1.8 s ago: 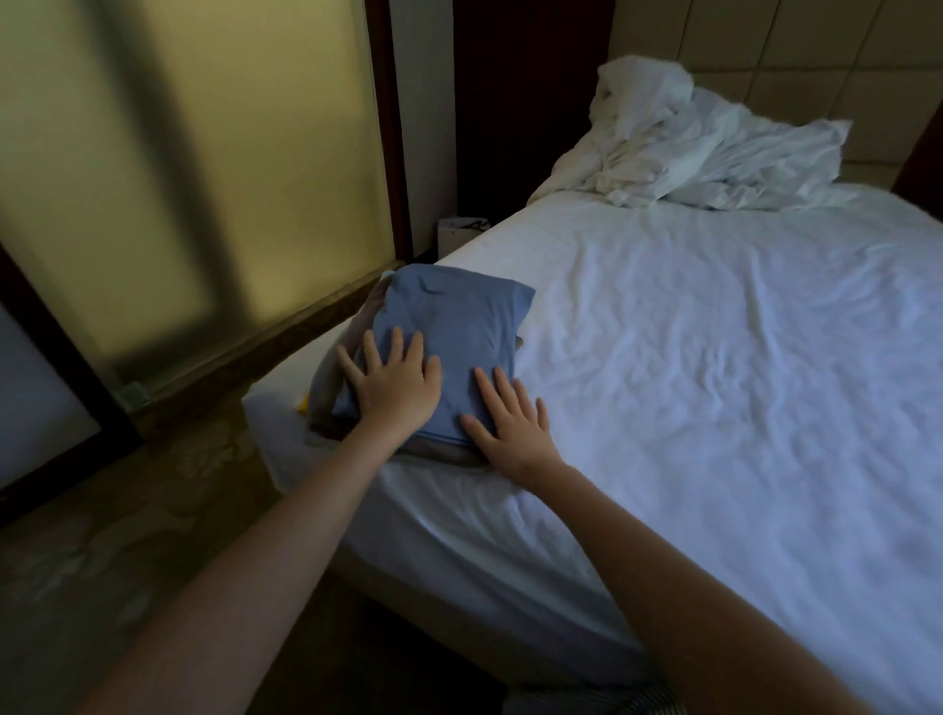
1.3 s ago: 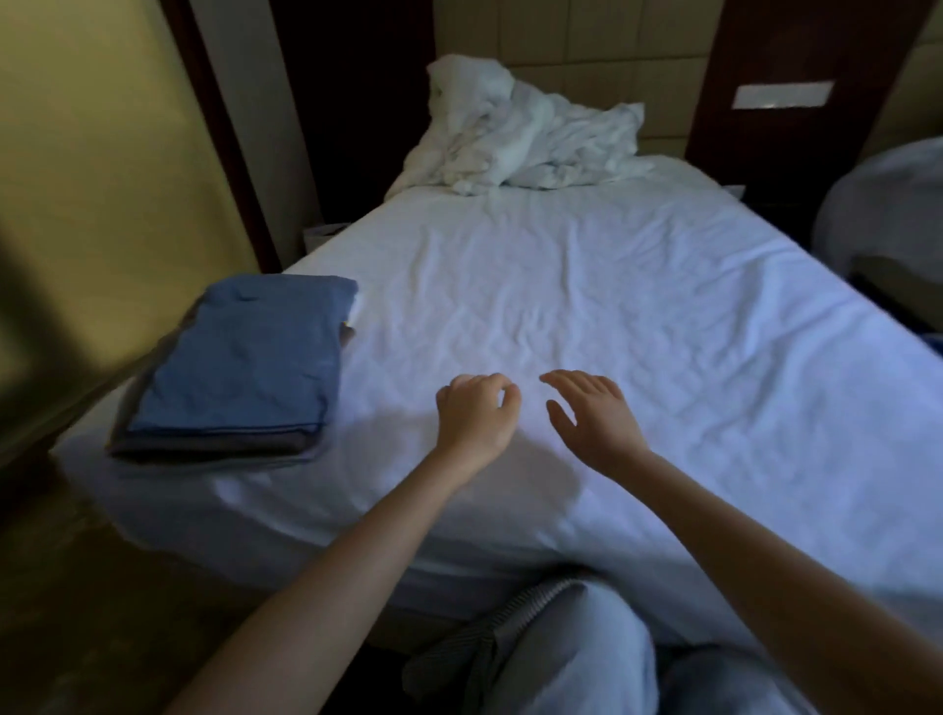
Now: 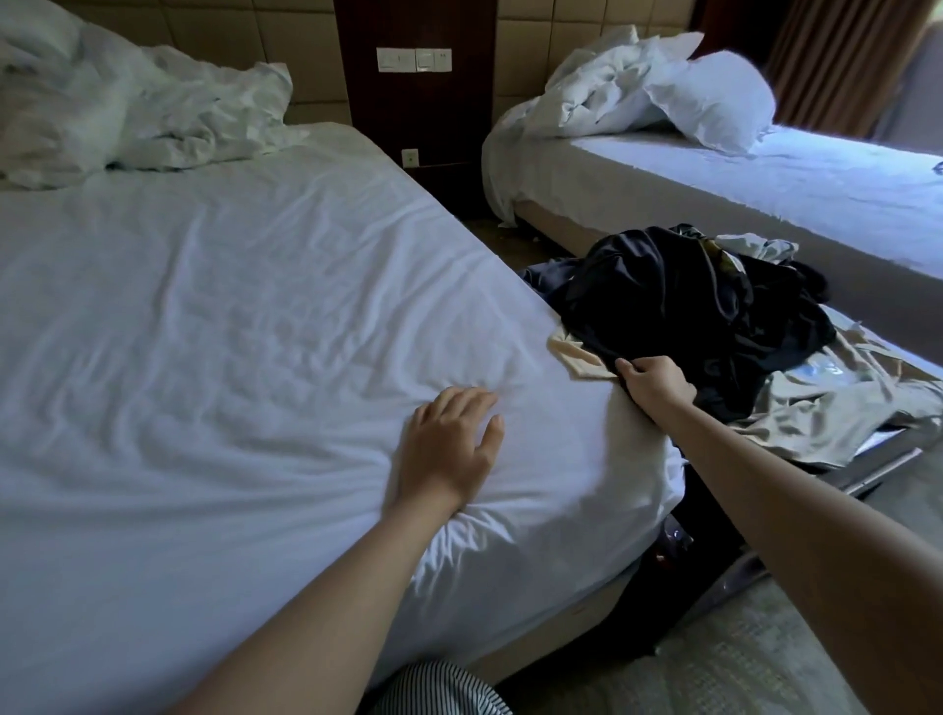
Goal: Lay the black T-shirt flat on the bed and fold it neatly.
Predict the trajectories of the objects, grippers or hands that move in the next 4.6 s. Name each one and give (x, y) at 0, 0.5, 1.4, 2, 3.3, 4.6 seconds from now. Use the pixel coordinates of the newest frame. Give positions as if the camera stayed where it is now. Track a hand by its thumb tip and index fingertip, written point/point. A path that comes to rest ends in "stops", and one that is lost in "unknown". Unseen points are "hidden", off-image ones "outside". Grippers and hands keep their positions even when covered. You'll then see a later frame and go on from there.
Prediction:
dark West Coast T-shirt: (626, 277) (626, 277) (626, 287) (298, 385) (28, 573) outside
black T-shirt with yellow cartoon print: (715, 324) (720, 340) (677, 355) stops
left hand: (496, 416)/(492, 396) (493, 407)/(493, 397) (554, 296)/(543, 299) (238, 372)/(225, 428) (196, 462)/(172, 541) unknown
right hand: (619, 356)/(617, 380) (562, 358)/(563, 395) (544, 427)/(589, 374) (400, 381)/(443, 328) (431, 440)/(422, 384) (236, 1)/outside

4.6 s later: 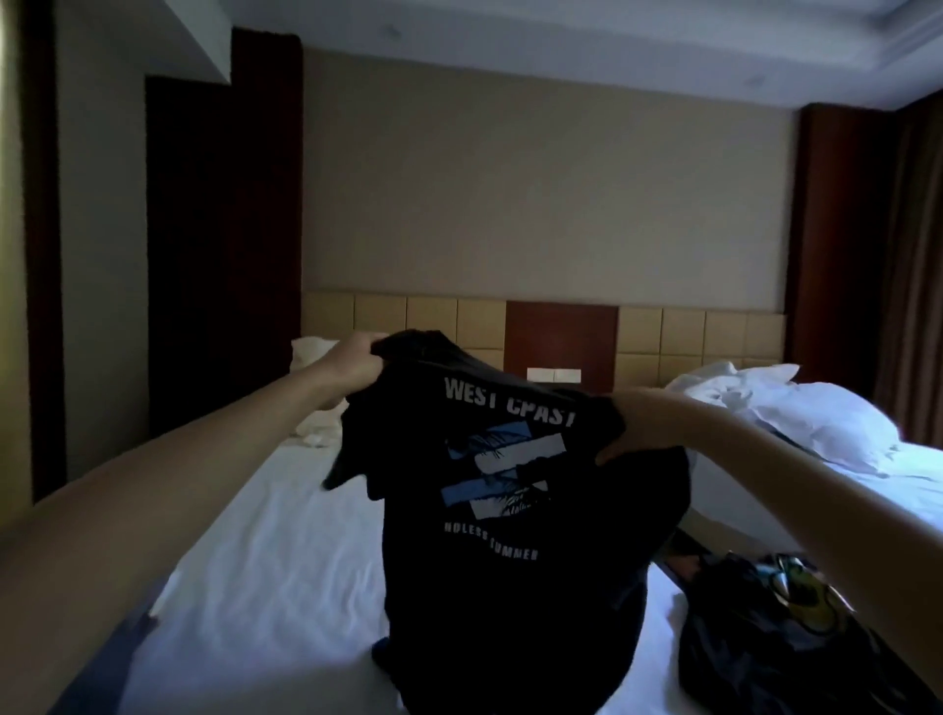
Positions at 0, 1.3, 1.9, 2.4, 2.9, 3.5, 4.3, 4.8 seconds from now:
dark West Coast T-shirt: (513, 523) (432, 555) (426, 573) (410, 464) (386, 602) (397, 700) outside outside
left hand: (404, 355)/(409, 362) (344, 491)/(345, 475) (342, 507)/(329, 494) (334, 451)/(331, 447) (273, 697)/(320, 636) outside outside outside
right hand: (583, 466)/(588, 422) (538, 459)/(544, 458) (490, 473)/(493, 464) (481, 453)/(479, 447) (496, 658)/(462, 633) outside outside outside

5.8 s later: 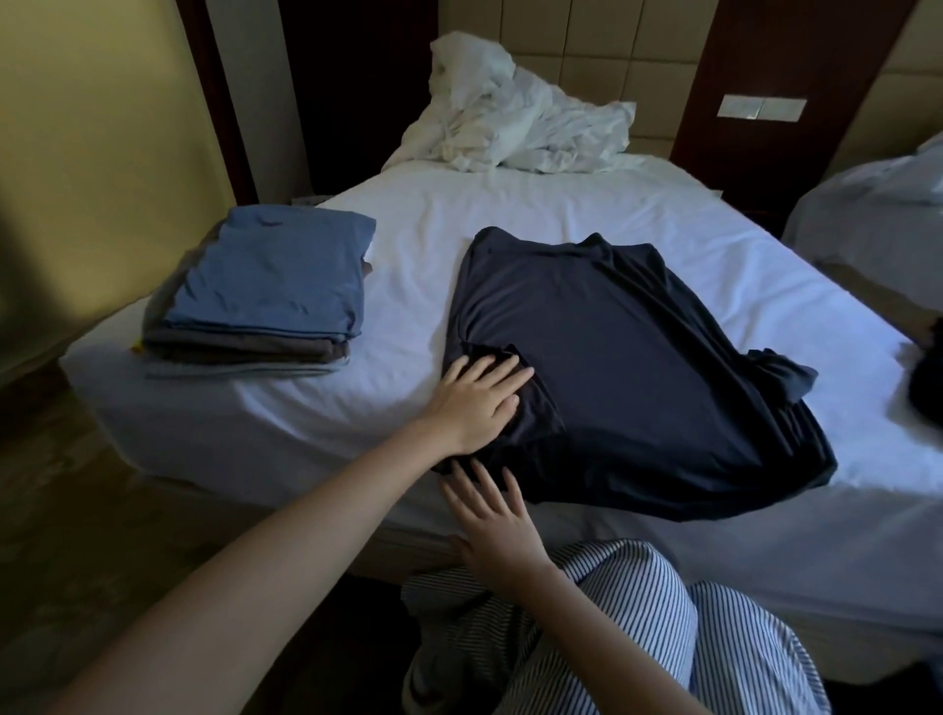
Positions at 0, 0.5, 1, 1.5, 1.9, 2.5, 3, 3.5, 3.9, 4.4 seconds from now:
dark West Coast T-shirt: (611, 376) (605, 373) (588, 361) (639, 352) (682, 380) (606, 372) (595, 369) (601, 365) (612, 373) (607, 374)
left hand: (519, 394)/(528, 364) (563, 394)/(566, 362) (768, 373)/(762, 372) (837, 372)/(862, 386) (797, 329)/(870, 336) (695, 423)/(686, 383) (705, 376)/(683, 374) (685, 340)/(682, 348) (682, 409)/(661, 404) (626, 430)/(620, 393)
right hand: (454, 547)/(451, 487) (522, 509)/(507, 478) (805, 437)/(811, 448) (846, 488)/(857, 499) (831, 489)/(822, 470) (778, 506)/(767, 453) (813, 522)/(780, 457) (791, 509)/(774, 457) (808, 527)/(777, 456) (785, 576)/(762, 464)

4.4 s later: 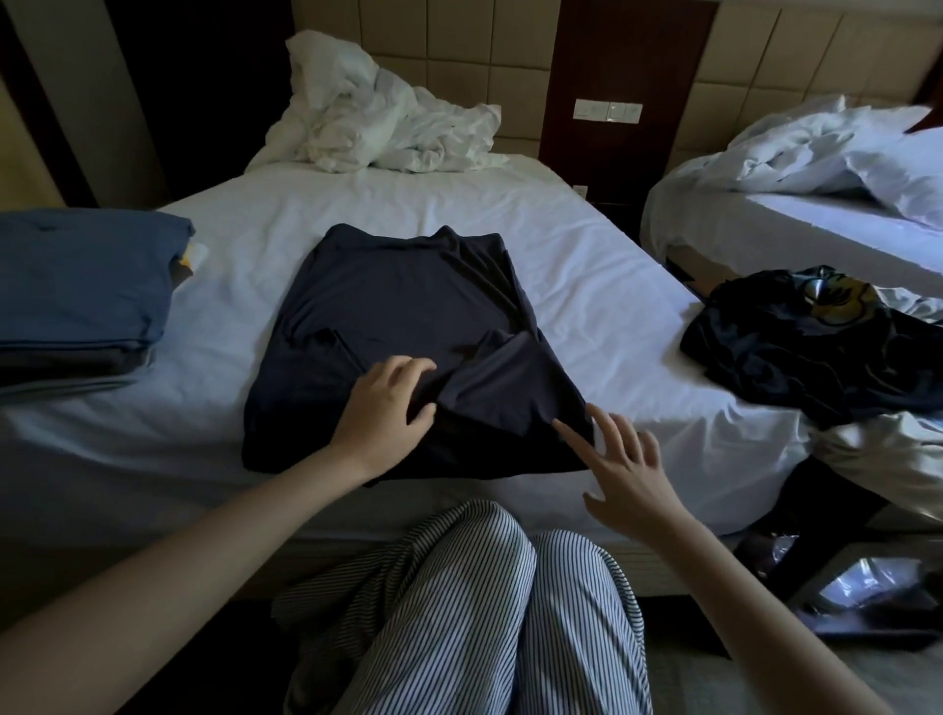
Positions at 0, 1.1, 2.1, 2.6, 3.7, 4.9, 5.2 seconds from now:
dark West Coast T-shirt: (413, 351) (410, 366) (414, 364) (416, 378) (394, 344) (474, 358) (487, 364)
left hand: (433, 401)/(429, 367) (280, 373)/(303, 386) (296, 238)/(305, 254) (316, 274)/(320, 286) (227, 373)/(230, 357) (499, 324)/(490, 316) (559, 452)/(554, 448)
right hand: (588, 510)/(558, 415) (561, 379)/(565, 409) (518, 228)/(510, 243) (508, 273)/(512, 293) (548, 380)/(552, 398) (571, 429)/(573, 421) (582, 412)/(565, 418)

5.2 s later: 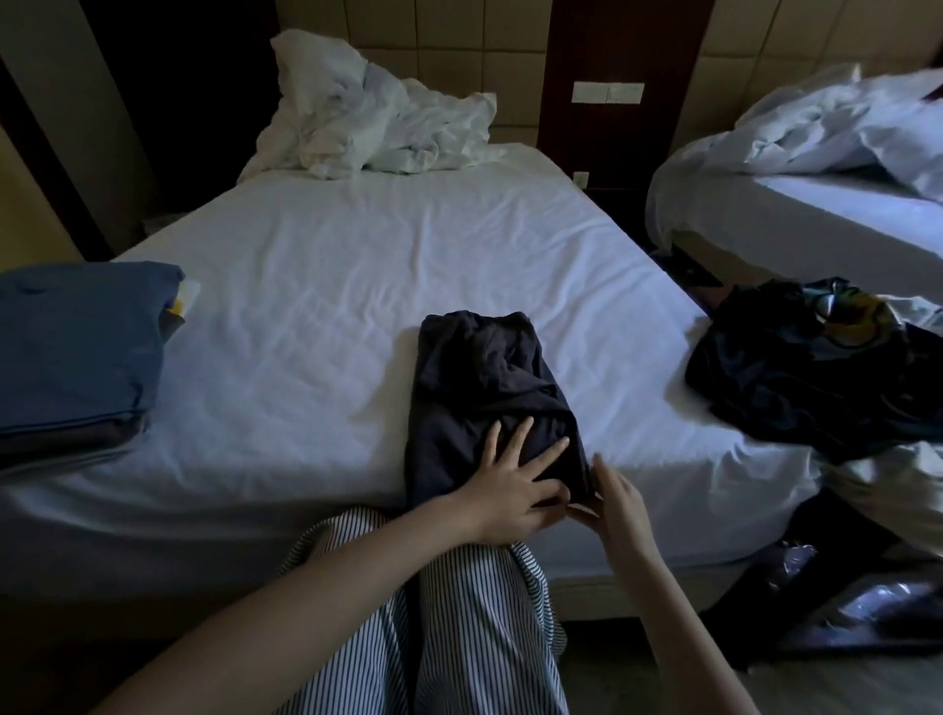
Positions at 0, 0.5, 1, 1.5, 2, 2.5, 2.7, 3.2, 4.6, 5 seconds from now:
dark West Coast T-shirt: (486, 410) (494, 412) (496, 405) (489, 398) (494, 408) (494, 406) (489, 398) (481, 404) outside (14, 340)
left hand: (562, 504)/(558, 495) (523, 353)/(461, 332) (476, 294)/(481, 295) (526, 366)/(528, 350) (458, 324)/(455, 311) (443, 321)/(443, 312) (491, 375)/(490, 361) (437, 373)/(406, 377) outside (72, 314)/(74, 299)
right hand: (585, 459)/(567, 467) (567, 474)/(580, 480) (568, 482)/(581, 483) (528, 396)/(534, 375) (533, 345)/(548, 330) (550, 311)/(553, 313) (509, 330)/(510, 321) (524, 369)/(550, 387) (29, 282)/(67, 267) outside/(44, 328)

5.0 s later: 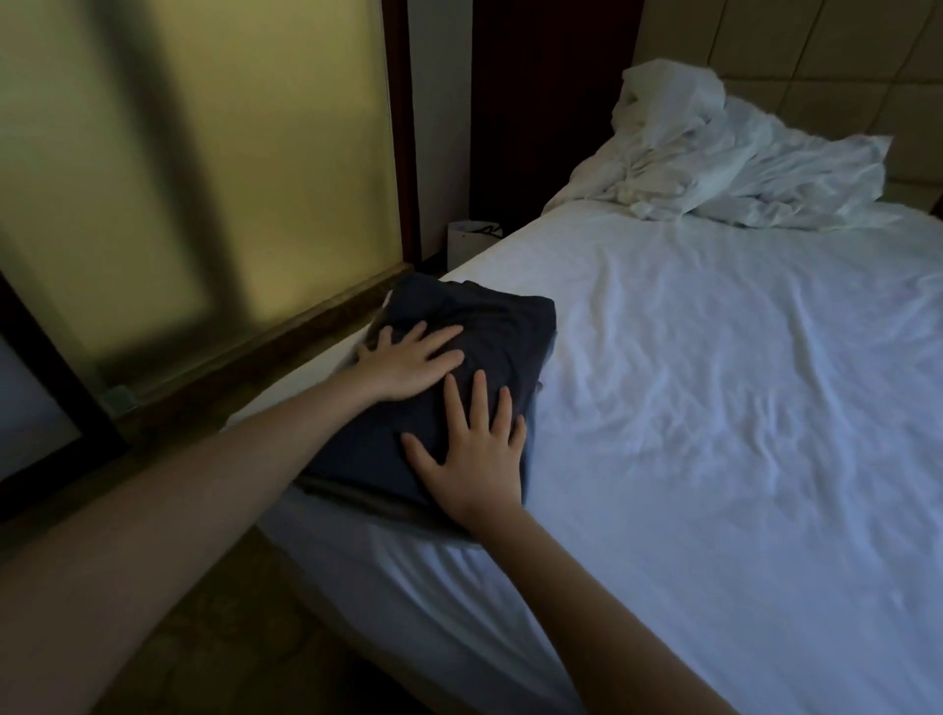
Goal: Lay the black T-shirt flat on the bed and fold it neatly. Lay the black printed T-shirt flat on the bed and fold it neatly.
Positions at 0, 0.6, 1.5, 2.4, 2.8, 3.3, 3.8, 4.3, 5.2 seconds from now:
dark West Coast T-shirt: (439, 391) (444, 394) (476, 408) stops
left hand: (463, 351)/(460, 330) (502, 316)/(476, 307) (824, 572)/(822, 550) outside outside outside outside outside (907, 283)/(814, 256)
right hand: (405, 430)/(448, 369) (413, 431)/(441, 369) (842, 562)/(817, 527) outside outside outside outside outside outside

